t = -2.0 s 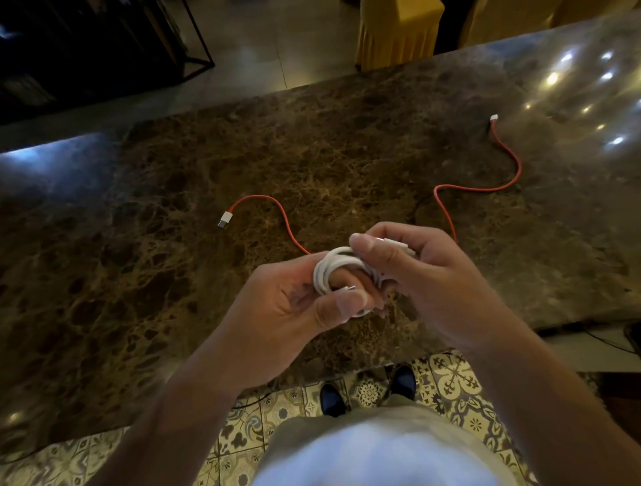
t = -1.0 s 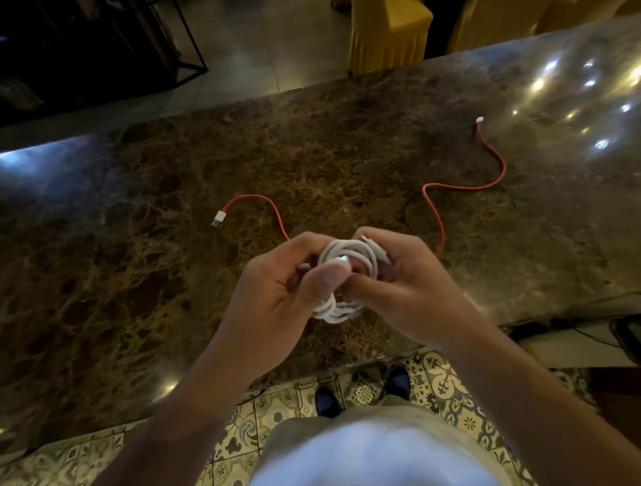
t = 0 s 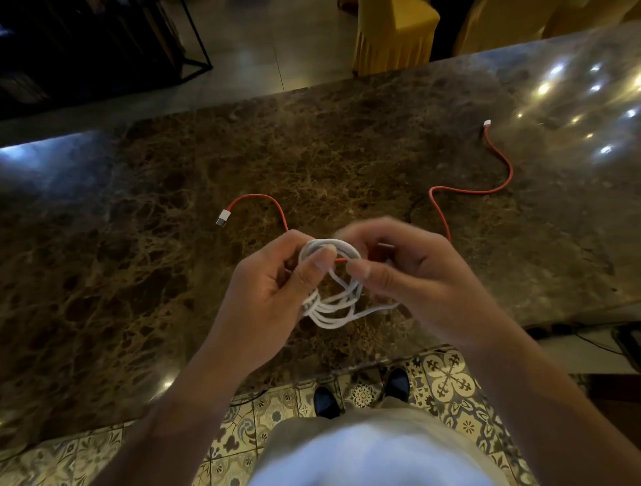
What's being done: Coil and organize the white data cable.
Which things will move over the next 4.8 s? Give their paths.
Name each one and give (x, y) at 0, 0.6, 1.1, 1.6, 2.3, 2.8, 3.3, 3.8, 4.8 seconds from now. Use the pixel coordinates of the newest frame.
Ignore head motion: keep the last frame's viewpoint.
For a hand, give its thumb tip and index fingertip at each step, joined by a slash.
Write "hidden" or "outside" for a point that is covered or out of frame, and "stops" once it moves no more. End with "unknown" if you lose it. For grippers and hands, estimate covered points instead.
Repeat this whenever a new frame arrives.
white data cable: (333, 285) (310, 258) (325, 276) (324, 275) (345, 286) (321, 261) (328, 272) (329, 278) (278, 278)
left hand: (326, 256)/(335, 265) (294, 228)/(302, 245) (310, 248)/(323, 261) (305, 240)/(324, 249) (339, 260)/(349, 252) (296, 229)/(319, 236) (319, 245)/(330, 249) (320, 250)/(336, 252) (268, 279)/(279, 263)
right hand: (353, 266)/(340, 243) (363, 264)/(341, 277) (367, 262)/(342, 233) (342, 273)/(343, 278) (333, 266)/(326, 271) (361, 248)/(369, 276) (346, 262)/(352, 247) (331, 282)/(340, 256) (292, 264)/(303, 261)

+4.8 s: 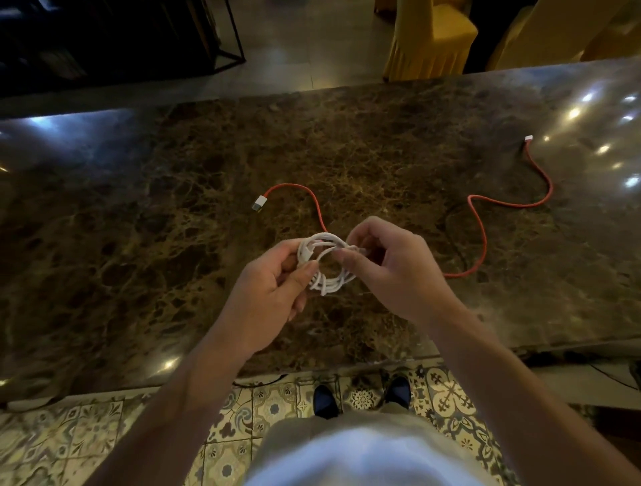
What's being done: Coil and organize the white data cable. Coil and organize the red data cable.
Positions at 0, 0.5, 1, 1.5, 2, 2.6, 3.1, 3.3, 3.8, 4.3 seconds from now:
white data cable: (324, 263) (202, 255) (95, 261) (94, 257) (97, 264) stops
red data cable: (458, 275) (458, 275) (458, 275) (458, 275) (458, 275) (458, 275) (458, 275) (458, 275) (451, 284) (426, 294)
left hand: (312, 264)/(324, 249) (181, 258)/(171, 254) (80, 262)/(85, 265) (90, 261)/(73, 254) (72, 264)/(67, 253) (46, 268)/(50, 254) (154, 209)/(155, 195) (236, 197)/(232, 182) (281, 199)/(280, 192) (365, 213)/(373, 217)
right hand: (337, 251)/(347, 250) (216, 240)/(230, 239) (105, 244)/(118, 241) (104, 236)/(114, 231) (121, 212)/(119, 217) (127, 211)/(126, 210) (276, 187)/(284, 170) (327, 207)/(341, 191) (326, 224)/(338, 200) (391, 190)/(389, 199)

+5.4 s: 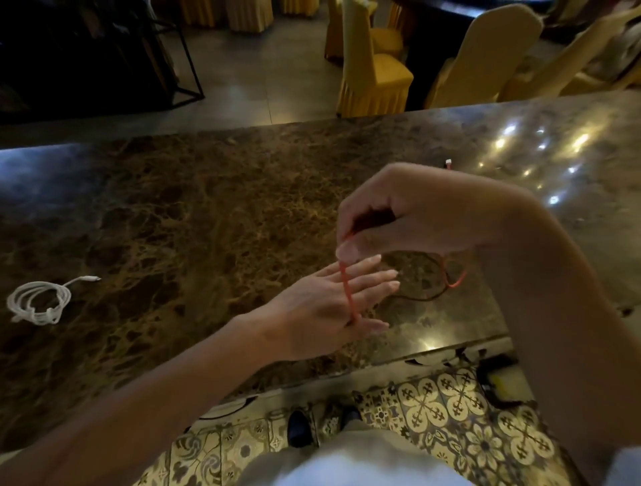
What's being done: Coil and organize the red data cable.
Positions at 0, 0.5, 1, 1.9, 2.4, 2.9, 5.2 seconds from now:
red data cable: (351, 291) (519, 297) (479, 249) (484, 238) (496, 266) (484, 247) (521, 231)
right hand: (338, 251)/(340, 257) (421, 237)/(411, 242) (414, 276)/(416, 296) (465, 229)/(450, 245) (439, 216)/(434, 237) (394, 262)/(398, 283) (398, 268)/(403, 299)

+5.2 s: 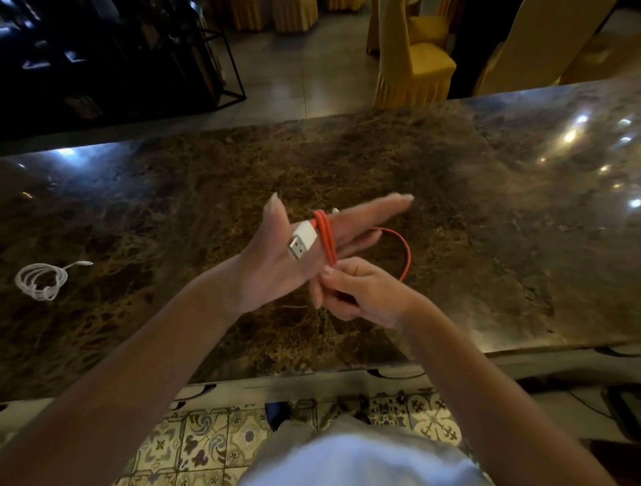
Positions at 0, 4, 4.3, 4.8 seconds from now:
red data cable: (327, 238) (311, 211) (294, 210) (301, 227)
left hand: (340, 232)/(389, 226) (263, 135)/(346, 159) (278, 161)/(335, 172) (284, 183)/(344, 188)
right hand: (312, 272)/(312, 305) (341, 266)/(319, 261) (356, 253)/(350, 245) (343, 244)/(325, 242)

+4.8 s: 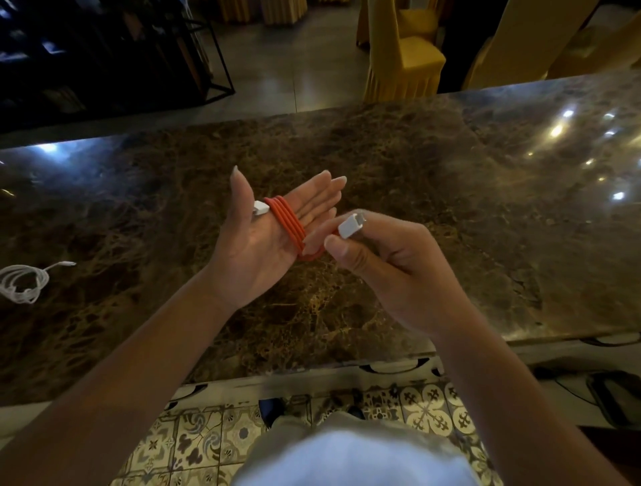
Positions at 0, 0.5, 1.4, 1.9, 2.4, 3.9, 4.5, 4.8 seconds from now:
red data cable: (289, 224) (288, 226) (306, 238) (291, 210) (290, 205) (285, 226) (297, 217) (306, 219)
left hand: (270, 179)/(333, 184) (265, 187)/(324, 179) (297, 193)/(343, 191) (273, 167)/(322, 165) (242, 147)/(320, 161) (247, 175)/(321, 179) (247, 168)/(318, 172) (279, 176)/(330, 184)
right hand: (332, 241)/(314, 239) (345, 224)/(337, 219) (327, 235)/(320, 240) (328, 217)/(323, 203) (309, 246)/(309, 203) (325, 212)/(316, 226) (302, 240)/(309, 212) (315, 238)/(312, 217)

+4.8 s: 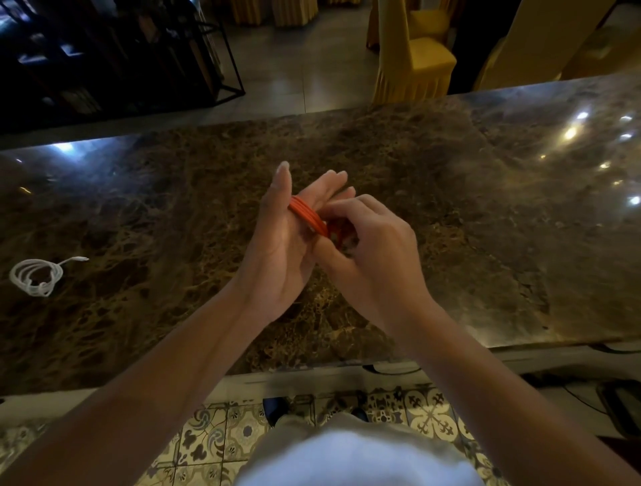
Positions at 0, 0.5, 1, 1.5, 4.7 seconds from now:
red data cable: (311, 216) (311, 219) (308, 210) (299, 210) (293, 246)
left hand: (284, 174)/(335, 183) (317, 173)/(364, 200) (285, 174)/(337, 171) (259, 175)/(320, 172) (255, 190)/(337, 213)
right hand: (319, 235)/(317, 215) (309, 240)/(316, 221) (317, 232)/(320, 206) (318, 232)/(321, 212) (295, 271)/(290, 259)

